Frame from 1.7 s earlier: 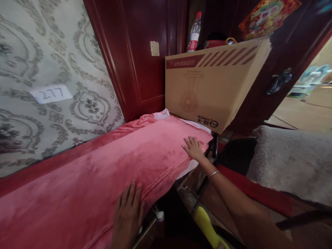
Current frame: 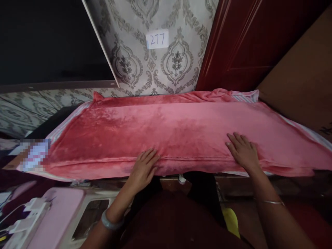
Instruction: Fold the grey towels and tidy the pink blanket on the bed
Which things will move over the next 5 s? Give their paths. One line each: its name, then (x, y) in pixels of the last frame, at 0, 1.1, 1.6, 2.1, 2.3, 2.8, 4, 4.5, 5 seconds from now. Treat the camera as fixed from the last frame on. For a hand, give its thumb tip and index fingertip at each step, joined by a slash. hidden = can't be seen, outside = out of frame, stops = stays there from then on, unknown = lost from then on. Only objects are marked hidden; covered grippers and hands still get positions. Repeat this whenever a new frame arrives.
left hand: (154, 166)/(160, 156) (152, 167)/(151, 148) (145, 173)/(148, 156) (136, 168)/(131, 151) (133, 171)/(130, 155) (130, 175)/(129, 158) (114, 172)/(110, 159) (87, 157)/(80, 148) (87, 160)/(85, 151)
right hand: (228, 142)/(228, 135) (164, 156)/(160, 144) (163, 164)/(157, 153) (140, 160)/(134, 149) (137, 166)/(132, 155) (140, 166)/(134, 157) (121, 167)/(113, 159) (105, 164)/(99, 154) (107, 168)/(97, 161)

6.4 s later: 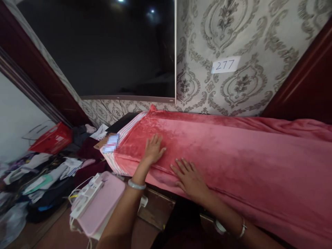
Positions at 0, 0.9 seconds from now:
left hand: (163, 147)/(161, 137) (173, 145)/(170, 135)
right hand: (178, 181)/(171, 167) (209, 163)/(207, 152)

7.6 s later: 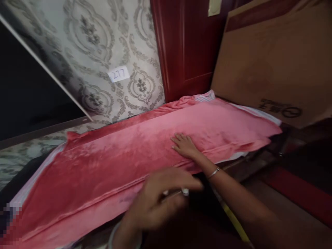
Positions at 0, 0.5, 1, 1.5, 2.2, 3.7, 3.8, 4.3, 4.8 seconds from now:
left hand: (175, 170)/(184, 165) (164, 153)/(162, 144) (163, 152)/(161, 143) (162, 152)/(160, 143) (164, 153)/(162, 144) (135, 163)/(129, 154) stops
right hand: (174, 146)/(172, 139) (196, 140)/(197, 132) (219, 133)/(225, 127) (235, 125)/(245, 121) (244, 122)/(256, 119) (139, 163)/(138, 151) (143, 164)/(142, 151) (226, 128)/(230, 124) (148, 144)/(146, 136)

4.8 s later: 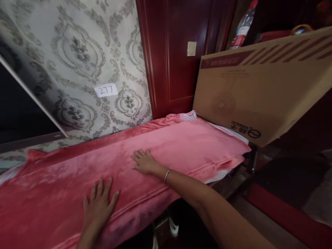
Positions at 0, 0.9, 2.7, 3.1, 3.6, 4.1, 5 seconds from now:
left hand: (113, 191)/(109, 180) (114, 188)/(109, 179) (112, 195)/(107, 183) (118, 196)/(112, 183) (114, 211)/(118, 195) (62, 220)/(55, 209) (60, 219)/(54, 207)
right hand: (132, 166)/(130, 156) (212, 138)/(214, 133) (207, 130)/(209, 128) (186, 137)/(186, 131) (146, 171)/(143, 163) (80, 199)/(84, 180) (74, 196)/(84, 178)

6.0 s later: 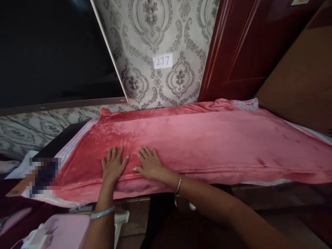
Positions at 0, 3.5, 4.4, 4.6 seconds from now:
pink fleece blanket: (174, 145) (174, 145) (183, 143) (184, 142)
right hand: (133, 167)/(138, 152) (246, 162)/(238, 150) (230, 161)/(220, 157) (232, 162)/(222, 159)

